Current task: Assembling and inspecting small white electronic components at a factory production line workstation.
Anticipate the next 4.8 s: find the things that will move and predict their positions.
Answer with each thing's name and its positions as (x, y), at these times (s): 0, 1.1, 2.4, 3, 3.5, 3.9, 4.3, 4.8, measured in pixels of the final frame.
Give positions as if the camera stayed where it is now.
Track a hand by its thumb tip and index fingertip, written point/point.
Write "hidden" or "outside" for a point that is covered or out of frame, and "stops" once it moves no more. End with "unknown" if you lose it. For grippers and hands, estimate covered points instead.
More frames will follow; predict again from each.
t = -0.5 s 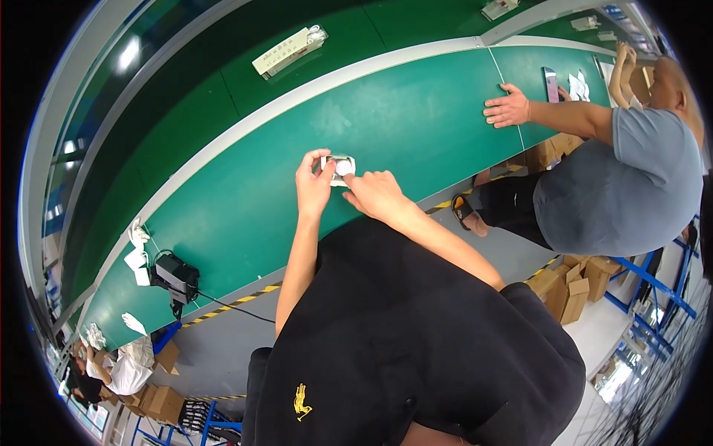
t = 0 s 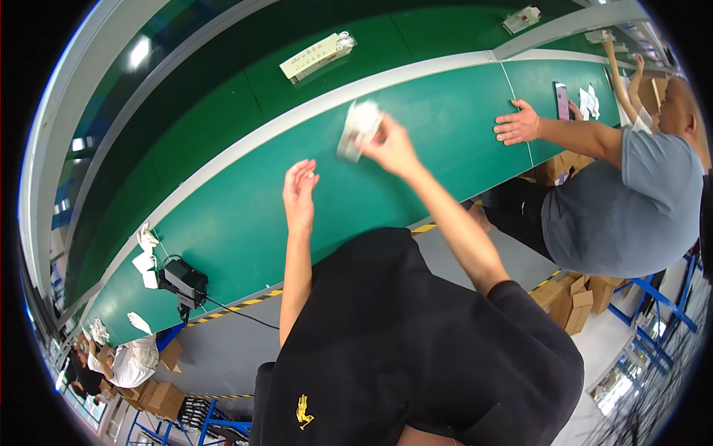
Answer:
small white open carton with component: (360, 129) (512, 23) stops
small white printed carton: (315, 57) (329, 44) (383, 36) stops
left hand: (310, 172)/(310, 163) (293, 187)/(297, 186) (300, 184)/(301, 179) (314, 186)/(317, 182) (303, 201)/(307, 198) (298, 210)/(303, 207) stops
right hand: (358, 143)/(365, 118) (331, 51)/(358, 32) (357, 90)/(363, 69) (383, 135)/(382, 118) unknown

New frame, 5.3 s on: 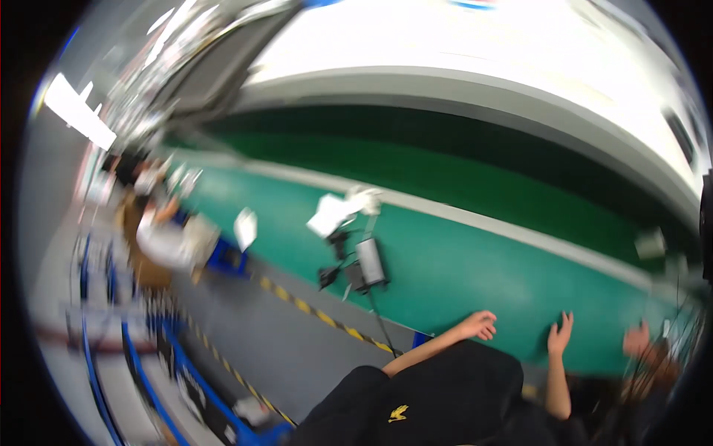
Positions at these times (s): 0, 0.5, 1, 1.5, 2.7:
left hand: (491, 320)/(495, 319) (481, 314)/(487, 317) (505, 297)/(505, 295) (472, 323)/(465, 319) (460, 334)/(453, 331)
right hand: (557, 328)/(566, 316) (492, 399)/(486, 402) (504, 372)/(503, 376) (500, 396)/(496, 402) (493, 419)/(488, 425)

